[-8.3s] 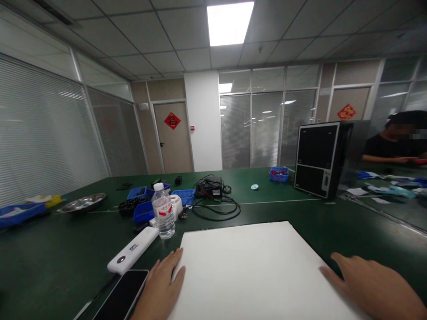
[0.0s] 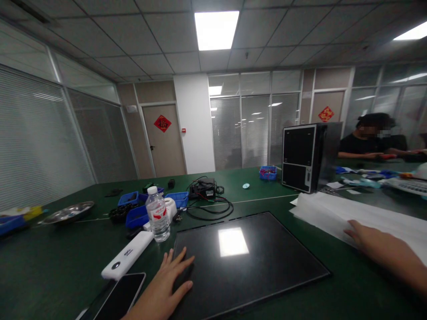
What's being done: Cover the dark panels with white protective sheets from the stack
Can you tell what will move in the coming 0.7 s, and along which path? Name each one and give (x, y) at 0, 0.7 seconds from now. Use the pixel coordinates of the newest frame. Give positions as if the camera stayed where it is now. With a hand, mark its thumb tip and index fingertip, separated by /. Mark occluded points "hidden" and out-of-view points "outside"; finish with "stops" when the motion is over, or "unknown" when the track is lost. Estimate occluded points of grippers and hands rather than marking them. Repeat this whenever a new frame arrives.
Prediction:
translucent protective film sheet: (364, 222) (279, 256)
right hand: (349, 229)/(351, 228) (279, 301)/(261, 270)

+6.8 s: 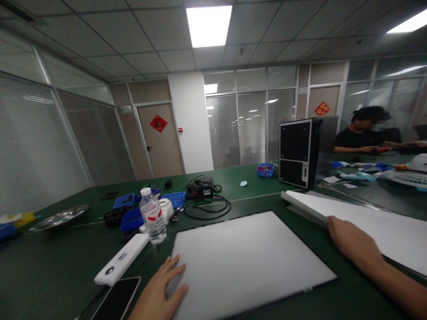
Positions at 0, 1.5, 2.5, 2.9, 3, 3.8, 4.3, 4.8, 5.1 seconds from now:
translucent protective film sheet: (304, 214) (304, 214) (350, 229) (303, 241) (285, 253) (264, 256) (255, 258) (248, 257) (245, 257)
opaque white sheet: (364, 224) (240, 263) (240, 263) (240, 263) (240, 263) hidden hidden hidden hidden
left hand: (184, 285)/(186, 267) (180, 283)/(183, 268) (180, 283)/(183, 267) (178, 283)/(183, 267) (178, 283)/(182, 267) (179, 277)/(182, 263) (178, 283)/(182, 264) (175, 283)/(182, 266) (173, 278)/(181, 265)
right hand: (329, 222)/(328, 227) (313, 232)/(310, 219) (320, 229)/(318, 229) (293, 255)/(284, 244) (286, 289)/(270, 270) (313, 229)/(317, 223) (308, 232)/(310, 224) (304, 234)/(302, 224) (300, 237)/(297, 226)

